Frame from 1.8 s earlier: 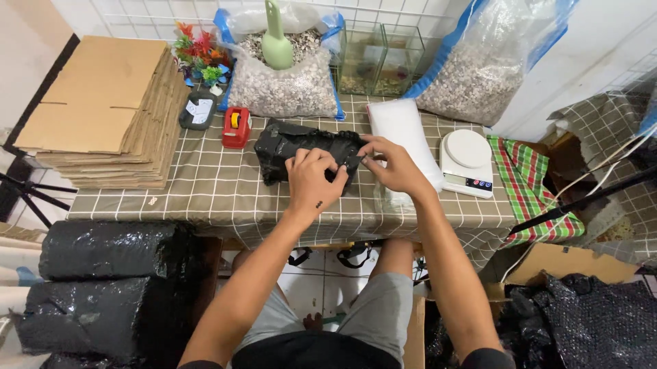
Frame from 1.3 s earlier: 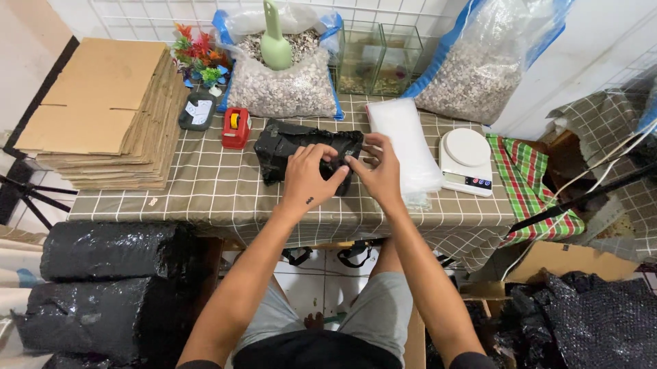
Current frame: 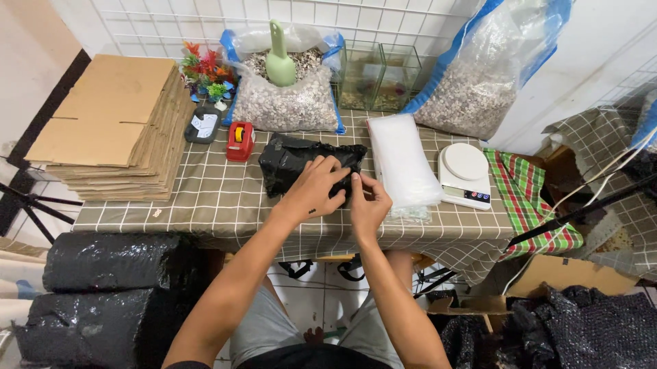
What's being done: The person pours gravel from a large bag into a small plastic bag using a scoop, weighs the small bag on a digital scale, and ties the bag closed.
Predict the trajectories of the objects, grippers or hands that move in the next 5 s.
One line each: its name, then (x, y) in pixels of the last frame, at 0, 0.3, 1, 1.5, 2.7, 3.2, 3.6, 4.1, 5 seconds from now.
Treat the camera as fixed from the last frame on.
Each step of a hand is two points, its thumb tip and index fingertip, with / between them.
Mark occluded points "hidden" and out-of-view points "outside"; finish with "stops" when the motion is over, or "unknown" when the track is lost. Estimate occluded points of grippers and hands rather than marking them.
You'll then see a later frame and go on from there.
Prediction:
left hand: (343, 192)/(347, 175) (334, 193)/(349, 176) (346, 162)/(346, 147) (339, 184)/(346, 175) (238, 127)/(234, 117) (236, 140)/(236, 147) (240, 141)/(235, 145) (230, 148)/(233, 150) (263, 140)/(266, 134)
right hand: (354, 175)/(358, 173) (350, 177)/(352, 172) (344, 183)/(342, 181) (347, 184)/(346, 179) (347, 179)/(346, 170) stops

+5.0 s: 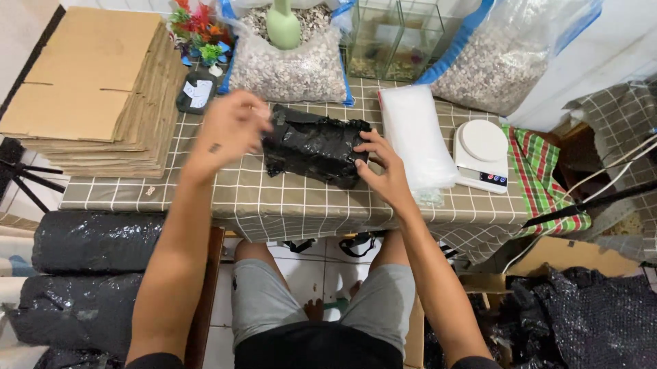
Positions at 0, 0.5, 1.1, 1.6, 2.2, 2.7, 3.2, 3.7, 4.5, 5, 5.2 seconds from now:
left hand: (262, 115)/(266, 107) (350, 154)/(357, 142) (349, 152)/(360, 139) (354, 155)/(350, 145) (351, 166)/(332, 148) (345, 158)/(337, 142) (296, 141)/(273, 103) (299, 165)/(256, 130) (324, 127)/(329, 125) (322, 134)/(327, 134) (319, 133)/(325, 136)
right hand: (355, 162)/(353, 151) (354, 163)/(355, 150) (355, 161)/(355, 150) (356, 161)/(356, 151) (356, 163)/(357, 151) (356, 163)/(355, 151) (372, 144)/(393, 125) (350, 147)/(362, 122) (357, 132)/(351, 123) (365, 135)/(354, 129) (370, 149)/(354, 131)

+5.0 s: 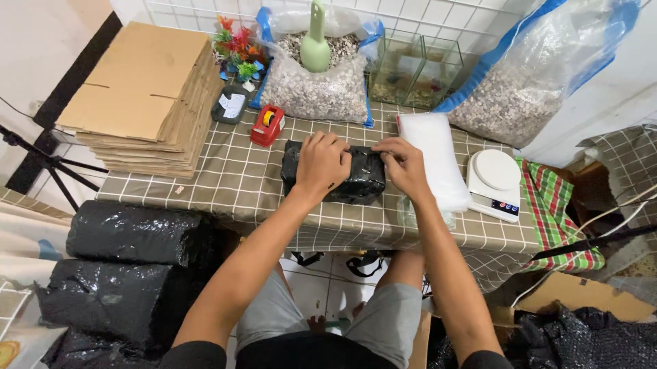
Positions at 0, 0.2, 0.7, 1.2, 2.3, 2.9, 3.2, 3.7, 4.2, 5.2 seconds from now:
left hand: (342, 150)/(347, 150) (339, 149)/(344, 153) (320, 131)/(333, 117) (237, 131)/(241, 130) (263, 126)/(261, 131) (259, 136)/(263, 143) (369, 142)/(377, 131) (371, 154)/(363, 135) (372, 148)/(364, 151) (374, 147)/(366, 119)
right hand: (382, 154)/(372, 148) (386, 167)/(372, 150) (380, 173)/(375, 151) (379, 172)/(375, 153) (383, 173)/(376, 154) (383, 174)/(376, 154) (380, 175)/(388, 152) (378, 174)/(392, 153) (377, 175)/(393, 152) (383, 173)/(398, 147)

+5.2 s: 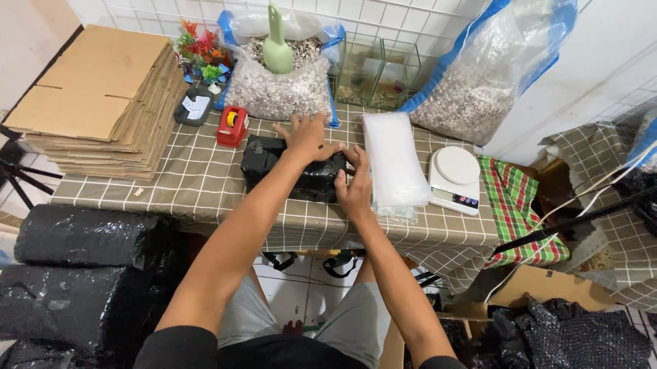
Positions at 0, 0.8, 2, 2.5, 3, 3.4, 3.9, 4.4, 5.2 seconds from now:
left hand: (332, 146)/(325, 119) (292, 162)/(302, 133) (291, 168)/(304, 143) (299, 176)/(306, 154) (294, 182)/(302, 159) (294, 182)/(302, 157) (211, 120)/(211, 111) (220, 125)/(224, 137) (221, 131)/(222, 134)
right hand: (342, 171)/(356, 145) (339, 167)/(333, 149) (321, 163)/(309, 157) (325, 160)/(306, 157) (307, 143)/(300, 139) (310, 152)/(298, 148) stops

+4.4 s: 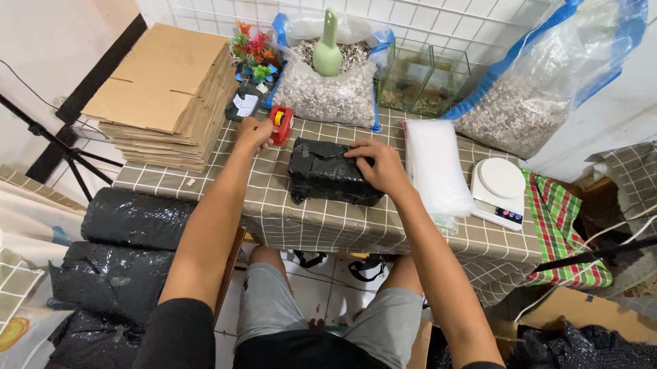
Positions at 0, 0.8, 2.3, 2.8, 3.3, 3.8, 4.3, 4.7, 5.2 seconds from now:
left hand: (268, 125)/(270, 137) (270, 131)/(269, 133) (311, 122)/(318, 118) (339, 147)/(337, 136) (342, 151)/(335, 138) (342, 149)/(340, 158) (350, 155)/(334, 140) (359, 161)/(337, 129) (360, 149)/(340, 115)
right hand: (359, 158)/(347, 156) (361, 159)/(348, 157) (363, 151)/(353, 154) (355, 157)/(353, 145) (355, 157)/(352, 141) (356, 156)/(353, 143) (357, 159)/(357, 145) stops

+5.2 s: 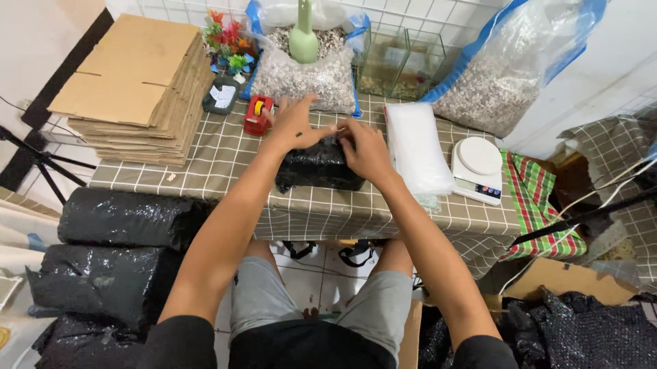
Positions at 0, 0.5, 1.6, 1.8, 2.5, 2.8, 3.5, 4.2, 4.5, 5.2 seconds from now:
black plastic-wrapped package: (319, 160) (322, 159) (322, 159) (325, 164) (331, 156) (332, 158) (332, 157) (332, 158) (332, 159) (324, 145)
left hand: (339, 133)/(317, 100) (265, 146)/(273, 130) (266, 184)/(268, 156) (286, 188)/(276, 165) (284, 183)/(280, 156) (283, 176)/(285, 156) (291, 164)/(287, 162) (288, 159)/(285, 158) (289, 158)/(284, 154) (297, 189)/(272, 150)
right hand: (343, 142)/(338, 128) (390, 163)/(378, 154) (390, 157)/(389, 149) (375, 165)/(374, 166) (359, 166)/(381, 152) (293, 188)/(299, 159) (292, 163)/(288, 157) (305, 144)/(300, 134) (302, 167)/(300, 153) (364, 111)/(369, 98)

